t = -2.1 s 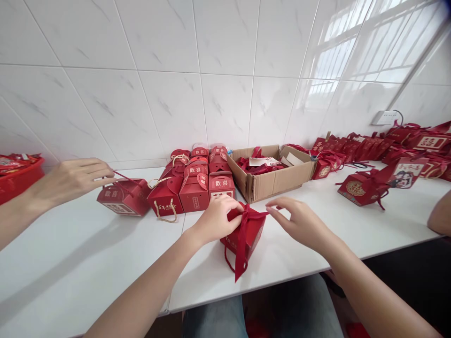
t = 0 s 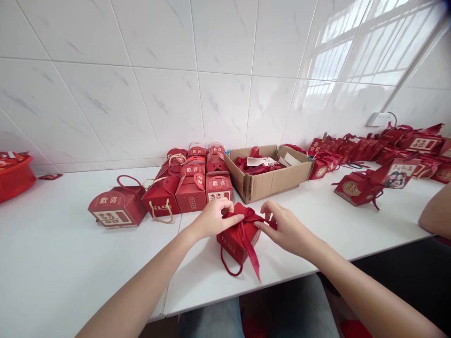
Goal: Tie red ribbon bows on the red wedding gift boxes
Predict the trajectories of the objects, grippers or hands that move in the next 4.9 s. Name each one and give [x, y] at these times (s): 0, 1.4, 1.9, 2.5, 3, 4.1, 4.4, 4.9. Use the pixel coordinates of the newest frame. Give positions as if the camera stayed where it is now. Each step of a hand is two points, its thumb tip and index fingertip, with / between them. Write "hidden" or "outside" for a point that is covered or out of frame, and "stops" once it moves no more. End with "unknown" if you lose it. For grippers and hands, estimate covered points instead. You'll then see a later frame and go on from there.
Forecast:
left hand: [243, 215]/[226, 217] [243, 218]/[227, 219] [245, 223]/[226, 221] [246, 226]/[231, 222] [247, 214]/[227, 219] [247, 215]/[230, 220] [248, 218]/[230, 222] [248, 220]/[232, 223]
right hand: [258, 221]/[263, 220] [245, 213]/[243, 214] [250, 217]/[242, 224] [261, 213]/[242, 222] [253, 210]/[243, 206] [255, 208]/[251, 206] stops

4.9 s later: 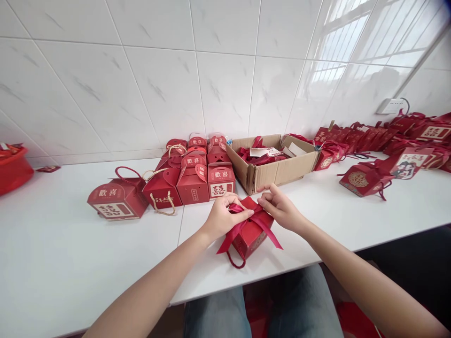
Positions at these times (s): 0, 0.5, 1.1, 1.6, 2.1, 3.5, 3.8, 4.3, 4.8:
red satin ribbon: [251, 215] [251, 214] [251, 214] [251, 216] [250, 216] [248, 214] [246, 215] [243, 218] [242, 219]
left hand: [252, 213]/[236, 216] [252, 212]/[239, 215] [252, 214]/[240, 215] [253, 215]/[243, 216] [253, 214]/[245, 216] [241, 198]/[243, 212] [240, 200]/[241, 210] [243, 203]/[238, 214] [240, 201]/[236, 213]
right hand: [259, 199]/[257, 196] [267, 210]/[261, 204] [259, 207]/[257, 204] [269, 207]/[260, 202] [270, 205]/[258, 202] [264, 209]/[259, 200] [254, 211]/[251, 210] [247, 214]/[246, 217] [245, 215]/[246, 220]

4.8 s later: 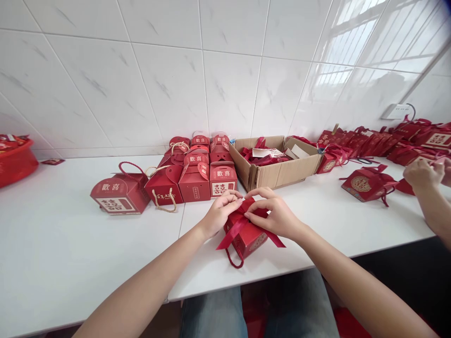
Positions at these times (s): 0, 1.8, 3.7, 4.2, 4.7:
red gift box with gold emblem and cord handle: [247, 234] [363, 192] [330, 157] stops
red satin ribbon: [244, 218] [368, 184] [346, 153] stops
red gift box with double-happiness label: [121, 194] [121, 194] [119, 195] [116, 192] [244, 212]
left hand: [242, 200]/[238, 211] [224, 190]/[229, 196] [137, 198]/[91, 182] [127, 214]/[58, 175] [238, 232]/[225, 213]
right hand: [247, 214]/[248, 219] [352, 203]/[377, 192] unknown

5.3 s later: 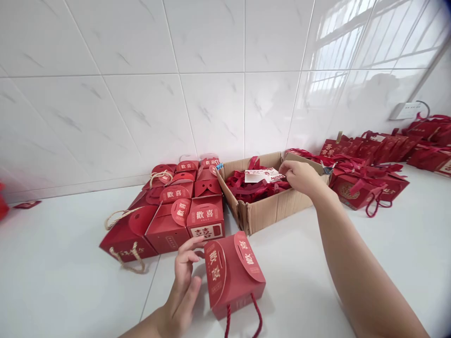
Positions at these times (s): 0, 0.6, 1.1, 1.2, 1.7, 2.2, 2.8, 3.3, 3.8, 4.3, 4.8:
red satin ribbon: hidden [285, 163] [339, 140] [334, 148] hidden hidden [281, 165] [279, 194] [277, 229] [275, 271] [274, 270]
left hand: [194, 271]/[201, 261] [196, 254]/[201, 251] [199, 257]/[202, 250] [198, 257]/[202, 251] [199, 258]/[203, 250] [199, 258]/[205, 250] [199, 257]/[205, 251] [199, 257]/[206, 250] [202, 264]/[206, 254] stops
right hand: [291, 174]/[280, 175] [300, 164]/[288, 162] [353, 146]/[358, 123] [342, 144]/[347, 128] [285, 178]/[278, 177] [274, 184]/[276, 198] [285, 162]/[284, 159] unknown

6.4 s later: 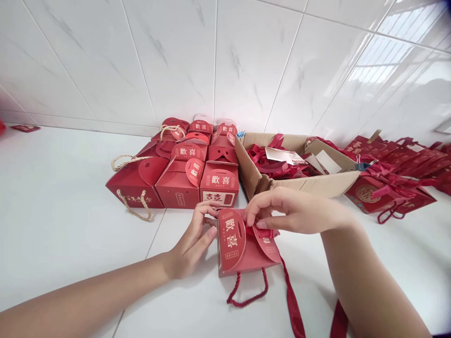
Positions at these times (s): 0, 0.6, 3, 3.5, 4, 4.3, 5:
red satin ribbon: [285, 266] [287, 273] [205, 192] [205, 196] [239, 218] [288, 244] [292, 255]
left hand: [214, 223]/[219, 218] [221, 239]/[221, 231] unknown
right hand: [261, 226]/[250, 229] [262, 230]/[247, 238] [285, 228]/[286, 235] [277, 221]/[291, 230] [327, 201]/[319, 200] [385, 191]/[368, 193] [376, 141]/[356, 168]

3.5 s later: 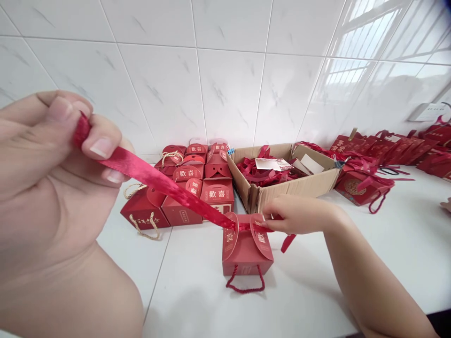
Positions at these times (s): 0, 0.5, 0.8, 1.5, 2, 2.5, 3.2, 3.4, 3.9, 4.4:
red satin ribbon: [204, 209] [228, 221] [244, 226] [247, 232] [256, 252] [255, 238] [251, 242] [249, 243] [252, 243] [253, 202]
right hand: [267, 223]/[280, 228] [287, 199]/[284, 199] [313, 187]/[304, 190] [302, 156]/[297, 174] [275, 155]/[251, 148] [272, 145]/[263, 143] [283, 149]/[270, 146] [281, 150]/[269, 145] [280, 147]/[271, 146] [272, 157]/[269, 184]

